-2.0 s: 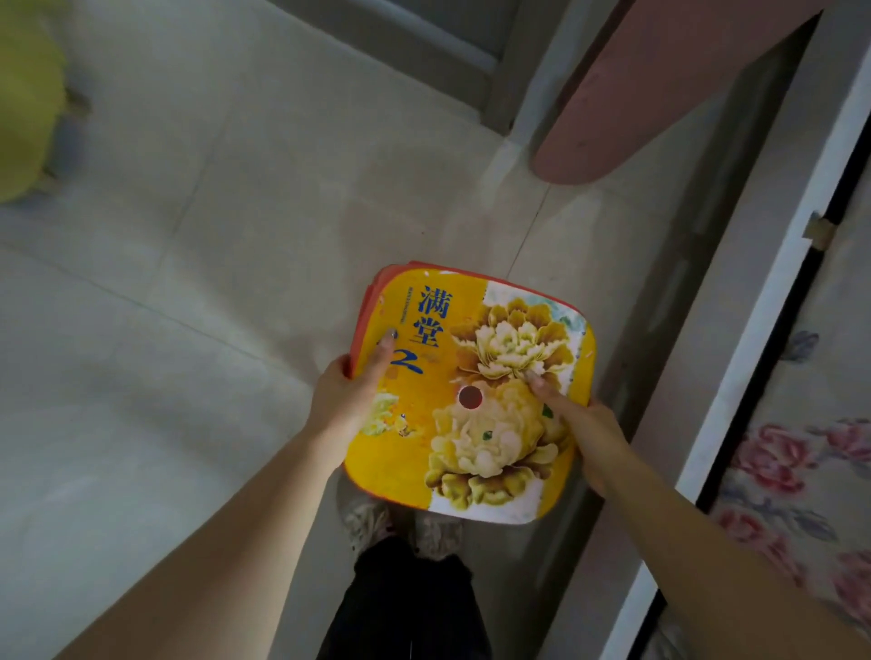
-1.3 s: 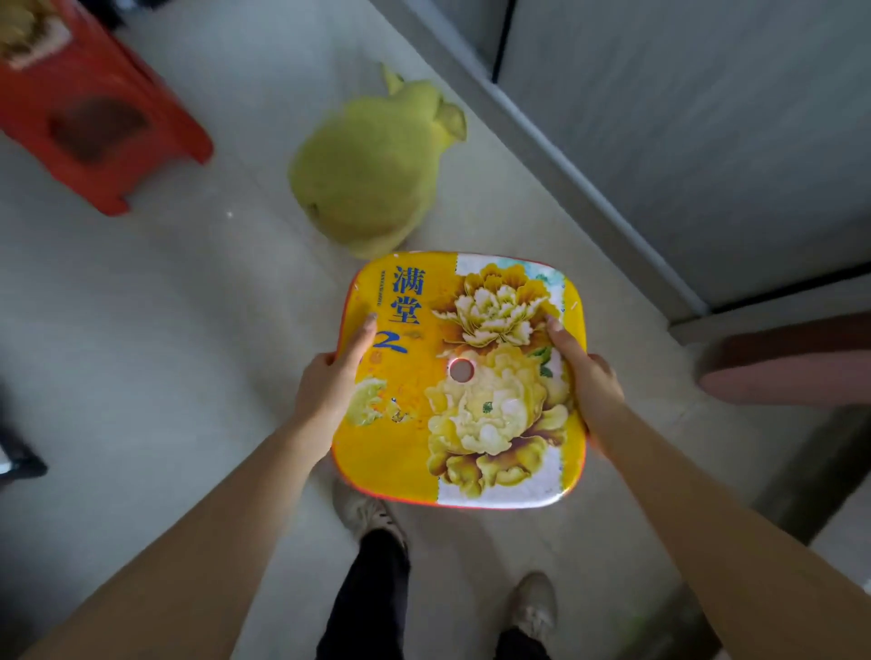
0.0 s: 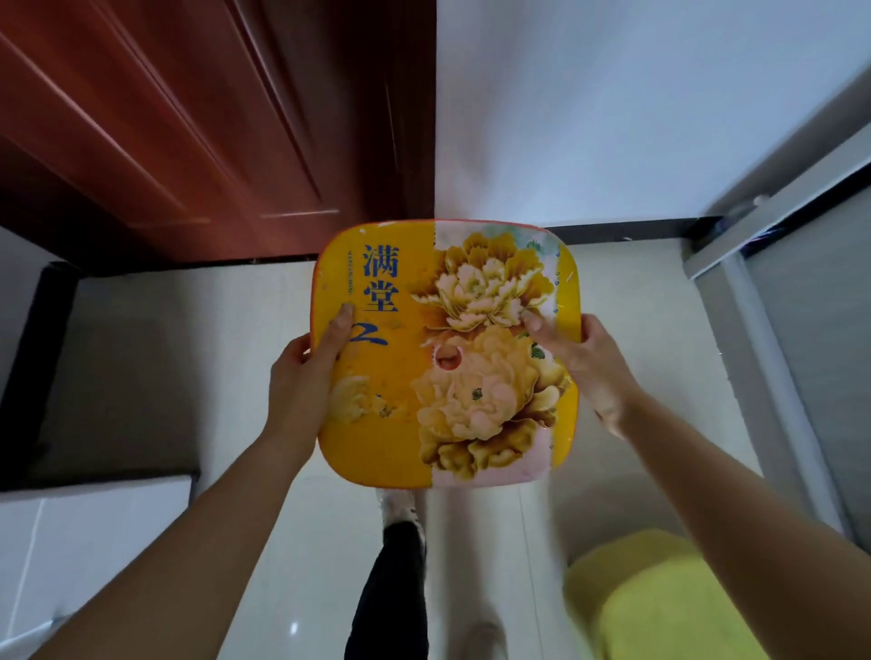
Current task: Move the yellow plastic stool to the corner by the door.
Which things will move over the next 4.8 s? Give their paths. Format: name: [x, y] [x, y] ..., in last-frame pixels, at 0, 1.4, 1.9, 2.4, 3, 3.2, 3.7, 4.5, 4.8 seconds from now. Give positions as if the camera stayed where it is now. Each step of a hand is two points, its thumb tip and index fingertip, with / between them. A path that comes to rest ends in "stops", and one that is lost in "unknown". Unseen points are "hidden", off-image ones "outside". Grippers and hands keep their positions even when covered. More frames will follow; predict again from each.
red plastic stool with yellow floral seat: [446, 354] [436, 338] [380, 321] [210, 319] [79, 368] [58, 380] [42, 385] stops
left hand: [344, 312]/[345, 329] [389, 302]/[389, 319] [309, 286]/[293, 307] [72, 320]/[130, 323] outside outside outside [50, 348]/[44, 356] [254, 426]/[244, 416]
right hand: [527, 321]/[545, 317] [463, 306]/[468, 310] [397, 281]/[408, 295] [188, 267]/[219, 277] [2, 309]/[77, 295] outside/[28, 308] outside [112, 360]/[136, 319] [316, 447]/[342, 397]

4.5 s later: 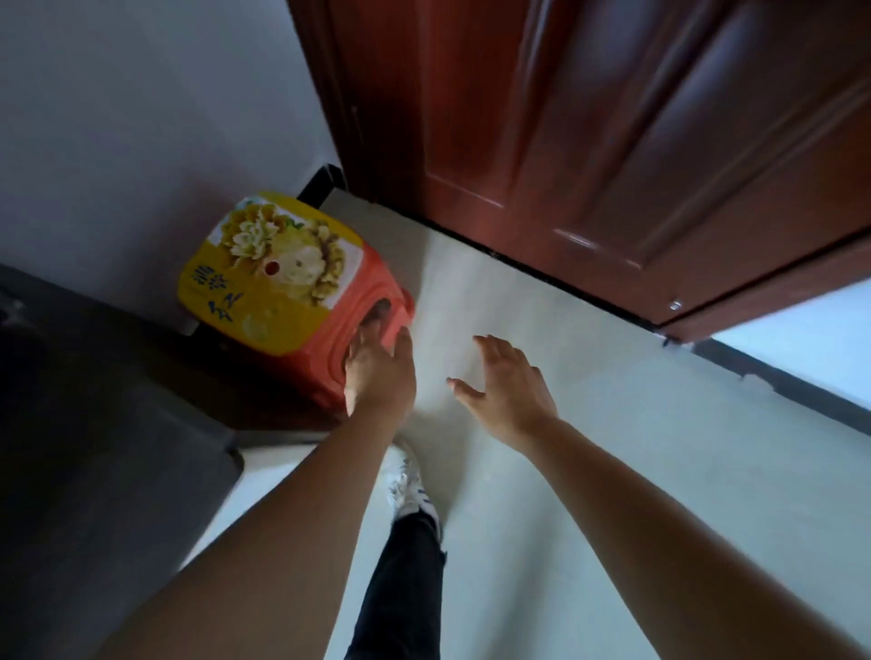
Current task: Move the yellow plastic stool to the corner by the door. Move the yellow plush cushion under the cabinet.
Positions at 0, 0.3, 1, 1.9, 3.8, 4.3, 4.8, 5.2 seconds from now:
left hand: [400, 328]/[374, 320] [601, 575]/[566, 531] outside outside unknown
right hand: [450, 374]/[477, 332] [663, 650]/[693, 586] outside outside outside outside outside outside

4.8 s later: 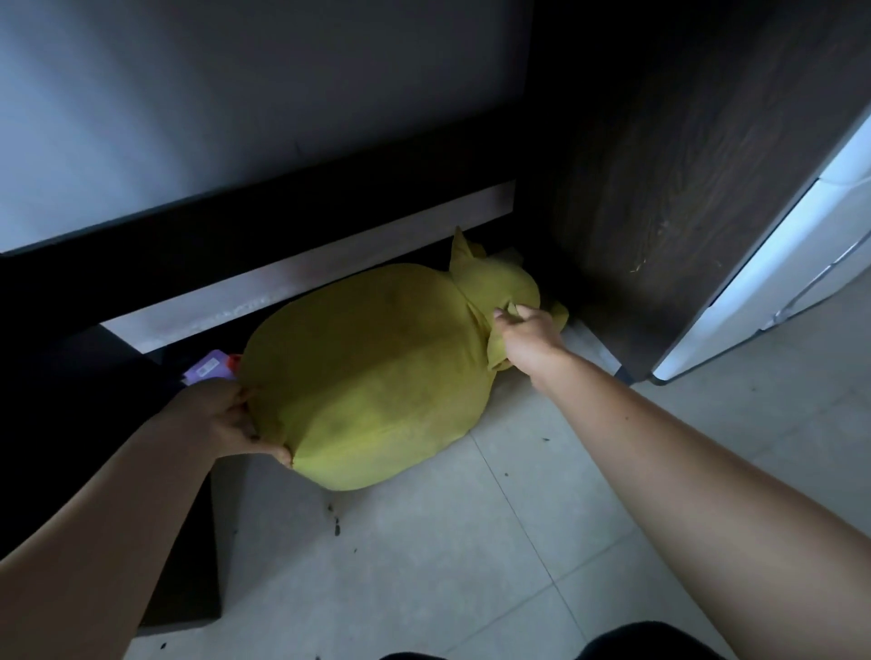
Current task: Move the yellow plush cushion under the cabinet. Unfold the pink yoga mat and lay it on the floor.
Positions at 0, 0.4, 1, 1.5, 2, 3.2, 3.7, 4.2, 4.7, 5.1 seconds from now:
yellow animal-shaped plush cushion: [378, 370] [384, 364] [476, 367] stops
left hand: [257, 391]/[257, 392] [327, 404]/[276, 403] unknown
right hand: [496, 306]/[512, 301] [490, 350]/[509, 348] unknown

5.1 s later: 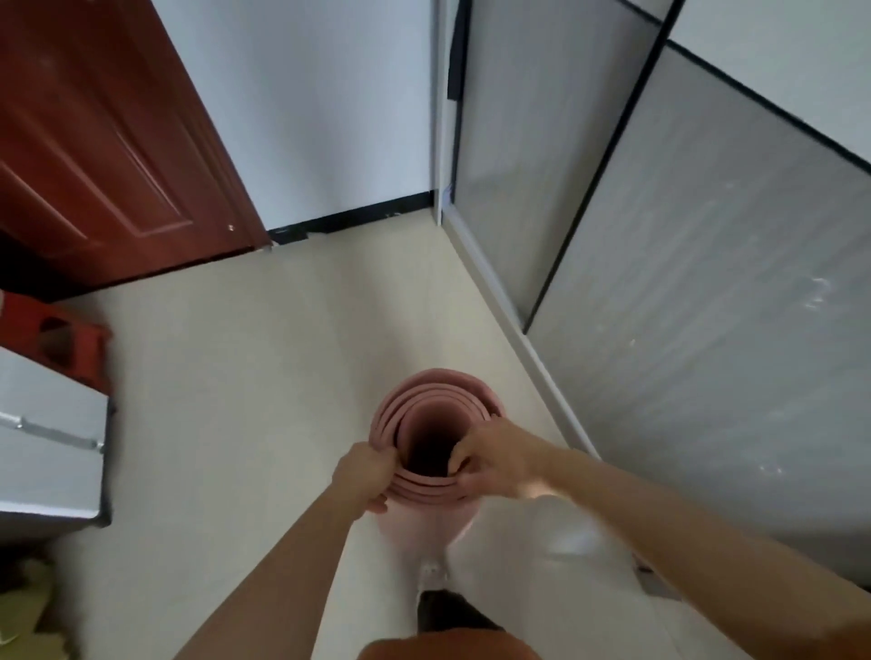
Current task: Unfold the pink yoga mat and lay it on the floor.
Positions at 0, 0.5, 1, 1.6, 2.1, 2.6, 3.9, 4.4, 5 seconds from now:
pink yoga mat: [435, 446] [319, 306] [260, 224] [314, 204] [317, 268] [318, 281] [320, 314] [327, 332] [340, 365]
left hand: [394, 452]/[391, 462] [278, 269]/[289, 275] [243, 187]/[260, 189] [296, 199]/[310, 186] [262, 275]/[278, 265] [274, 268]/[273, 274] [298, 338]/[296, 308] [316, 364]/[338, 347] [319, 376]/[339, 352]
right hand: [457, 483]/[450, 475] [326, 279]/[352, 257] [288, 202]/[299, 206] [314, 211]/[331, 196] [319, 263]/[335, 257] [316, 269]/[332, 263] [321, 325]/[343, 320] [328, 361]/[349, 353] [323, 407]/[353, 411]

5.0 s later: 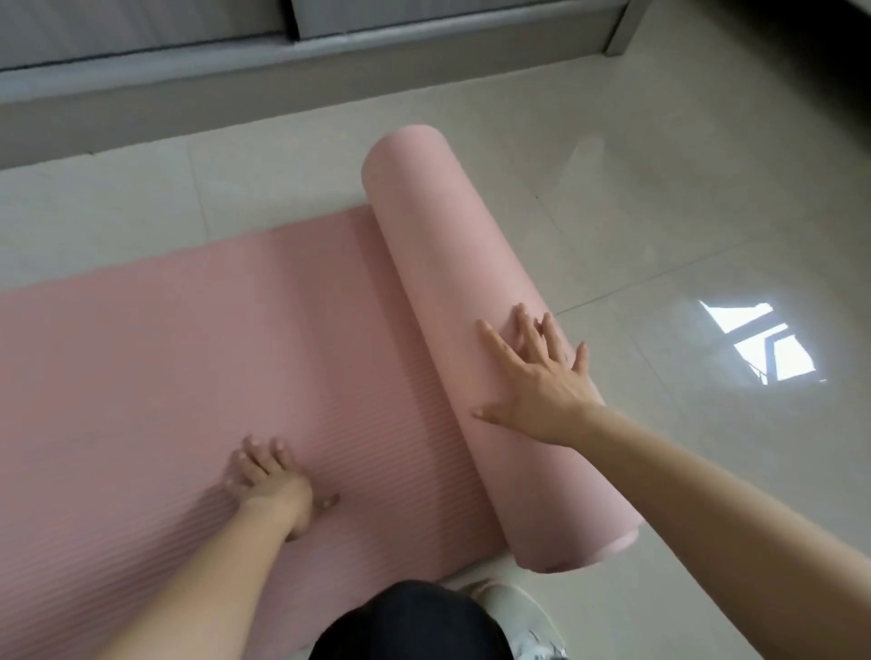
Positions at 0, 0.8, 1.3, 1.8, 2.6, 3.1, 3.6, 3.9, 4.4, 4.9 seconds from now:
pink yoga mat: [327, 401] [457, 328] [514, 314] [530, 296] [619, 277] [657, 262] [700, 244] [706, 253] [682, 240] [735, 244]
left hand: [337, 484]/[268, 438] [492, 388]/[456, 363] [570, 354]/[525, 297] [570, 355]/[521, 296] [698, 267]/[678, 237] [735, 250]/[709, 224] [785, 211]/[762, 186] [789, 201]/[767, 178] stops
right hand: [471, 408]/[486, 317] [632, 308]/[652, 248] [687, 297]/[728, 236] [750, 298]/[744, 240] [772, 241]/[775, 185] [842, 207]/[829, 175] [864, 187]/outside [826, 196]/[834, 178] [768, 147]/[773, 131] [840, 203]/[851, 185]

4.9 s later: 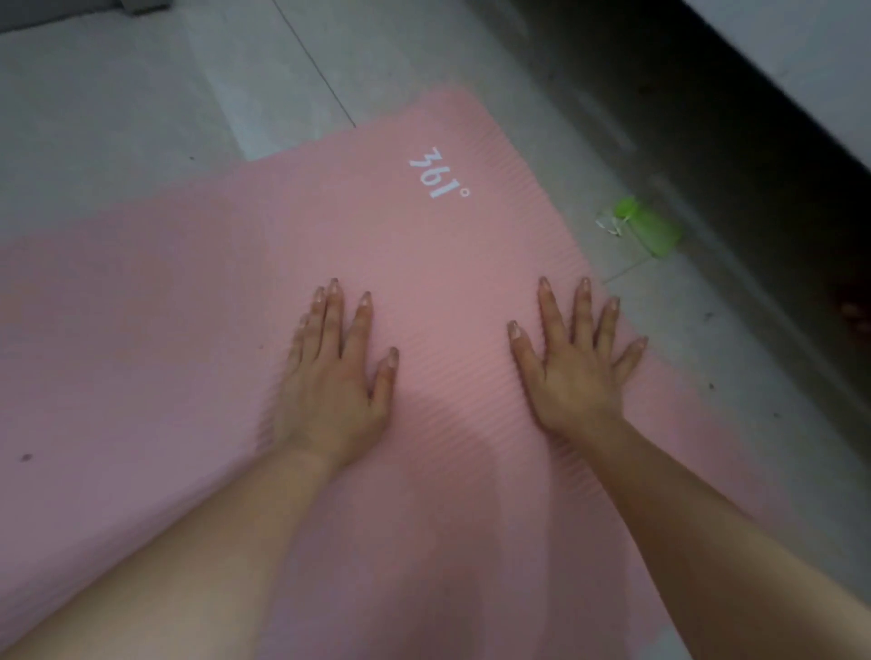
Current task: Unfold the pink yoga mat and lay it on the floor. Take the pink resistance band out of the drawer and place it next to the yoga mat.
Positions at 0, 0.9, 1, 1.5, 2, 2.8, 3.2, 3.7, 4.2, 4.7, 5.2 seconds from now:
pink yoga mat: [367, 401] outside outside outside outside outside stops
left hand: [388, 352]/[359, 293] outside outside outside outside outside unknown
right hand: [516, 331]/[547, 282] outside/[44, 580] outside outside outside unknown

